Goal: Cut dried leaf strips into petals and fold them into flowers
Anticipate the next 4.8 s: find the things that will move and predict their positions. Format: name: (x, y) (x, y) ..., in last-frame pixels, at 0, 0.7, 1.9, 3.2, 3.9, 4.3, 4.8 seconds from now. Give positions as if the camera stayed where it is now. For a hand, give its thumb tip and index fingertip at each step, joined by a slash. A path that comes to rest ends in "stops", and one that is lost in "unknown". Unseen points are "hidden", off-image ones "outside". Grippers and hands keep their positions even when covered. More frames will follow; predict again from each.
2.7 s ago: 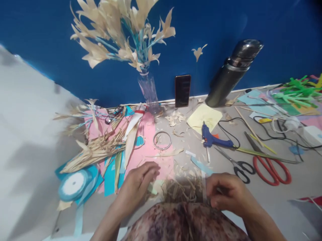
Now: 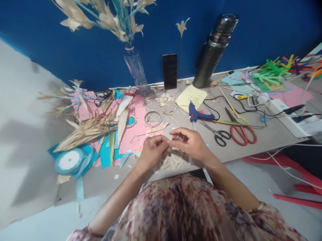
small dried leaf piece: (170, 142) (167, 144) (167, 146) (160, 147) (160, 142) (161, 143) (159, 136)
left hand: (171, 142)/(170, 148) (169, 145)/(167, 148) (165, 149)/(166, 152) (158, 144)/(157, 147) (160, 142)/(157, 148) (165, 147)/(164, 150) (161, 142)/(162, 140)
right hand: (172, 142)/(171, 136) (168, 139)/(168, 144) (169, 148)/(166, 138) (188, 132)/(183, 131) (172, 136)/(176, 134) (162, 142)/(160, 143) (162, 137)/(158, 141)

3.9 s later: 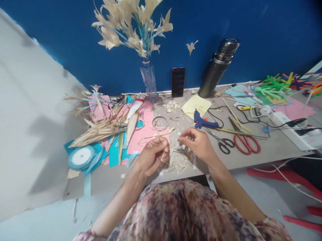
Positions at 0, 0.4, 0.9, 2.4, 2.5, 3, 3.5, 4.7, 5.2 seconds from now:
small dried leaf piece: (169, 143) (170, 143) (168, 136) (163, 137) (164, 138) (164, 138) (173, 145) (177, 147) (177, 146)
left hand: (169, 142)/(165, 148) (174, 147)/(171, 151) (170, 142)/(171, 141) (163, 136)/(164, 139) (164, 137)/(163, 141) (165, 136)/(161, 142) (171, 140)/(168, 143) (176, 146)/(175, 149) (181, 148)/(173, 144)
right hand: (179, 139)/(182, 137) (172, 142)/(169, 144) (171, 138)/(167, 142) (170, 145)/(166, 145) (170, 147)/(168, 150) (175, 139)/(177, 142) (180, 142)/(179, 149) (182, 143)/(180, 145) (180, 147)/(177, 148)

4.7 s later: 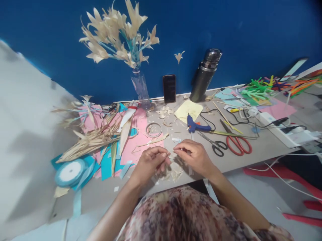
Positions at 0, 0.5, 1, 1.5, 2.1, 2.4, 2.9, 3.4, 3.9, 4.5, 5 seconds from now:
small dried leaf piece: (171, 155) (170, 154) (168, 154) (169, 154) (167, 152) (166, 144) (165, 128) (163, 123) (162, 126) (165, 127) (167, 128)
left hand: (170, 154)/(169, 156) (174, 155)/(167, 152) (167, 151)/(165, 151) (167, 150)/(167, 150) (165, 147)/(166, 150) (162, 142)/(167, 141) (164, 125)/(165, 126) (163, 118)/(163, 120) (160, 119)/(160, 122) (168, 122)/(168, 126) (165, 122)/(164, 127)
right hand: (175, 150)/(174, 152) (174, 154)/(170, 155) (171, 152)/(169, 156) (171, 152)/(172, 155) (169, 149)/(168, 153) (168, 142)/(164, 144) (165, 124)/(166, 128) (165, 120)/(165, 124) (164, 126)/(165, 130) (167, 128)/(168, 131) (169, 128)/(171, 132)

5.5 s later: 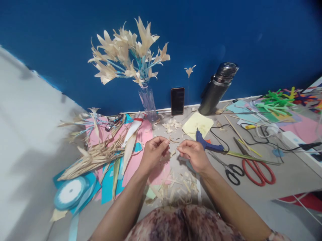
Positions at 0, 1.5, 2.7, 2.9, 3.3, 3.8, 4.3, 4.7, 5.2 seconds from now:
small dried leaf piece: (174, 143) (174, 147) (178, 148) (179, 149) (179, 143) (177, 146) (178, 146) (173, 148) (174, 148)
left hand: (169, 141)/(169, 144) (173, 144)/(172, 150) (180, 147)/(174, 149) (180, 150)/(177, 150) (179, 147)/(176, 150) (174, 147)/(178, 148) (178, 146)/(181, 142) (174, 144)/(175, 143) (174, 146)/(171, 146)
right hand: (178, 148)/(179, 152) (177, 148)/(175, 149) (180, 147)/(179, 148) (182, 147)/(181, 149) (183, 143)/(181, 143) (180, 148)/(180, 152) (181, 147)/(179, 150) (177, 149)/(176, 153) (175, 150)/(175, 155)

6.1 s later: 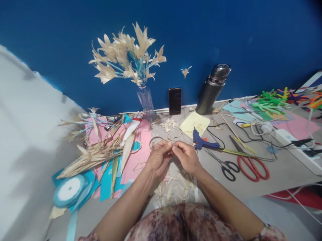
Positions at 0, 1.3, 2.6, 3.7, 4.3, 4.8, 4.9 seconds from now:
small dried leaf piece: (172, 145) (173, 146) (169, 151) (164, 150) (163, 152) stops
left hand: (173, 144)/(168, 148) (174, 143)/(172, 146) (167, 150)/(168, 153) stops
right hand: (173, 146)/(173, 154) (174, 145)/(173, 152) (172, 151)/(170, 149) (166, 151)/(163, 151) (165, 150)/(166, 149) stops

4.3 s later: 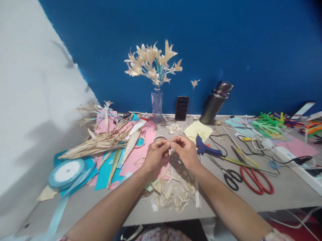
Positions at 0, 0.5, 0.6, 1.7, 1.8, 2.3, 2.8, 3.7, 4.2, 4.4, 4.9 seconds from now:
small dried leaf piece: (170, 145) (171, 146) (171, 147) (172, 149) (172, 150) (170, 147) (167, 146) (181, 142) (174, 145) (174, 143) (178, 146)
left hand: (173, 144)/(172, 147) (173, 145)/(170, 148) (173, 145)/(171, 148) (173, 146)/(172, 149) (173, 146)/(171, 148) (172, 142)/(168, 147) (171, 142)/(167, 145) (180, 146)/(183, 143) (173, 145)/(172, 149) (174, 142)/(172, 147) (180, 147)/(179, 151)
right hand: (171, 143)/(172, 144) (170, 143)/(173, 145) (170, 143)/(173, 145) (172, 143)/(174, 147) (172, 143)/(173, 147) (170, 144)/(170, 146) (196, 127)/(196, 133) (189, 139)/(187, 139) (181, 146)/(179, 147) stops

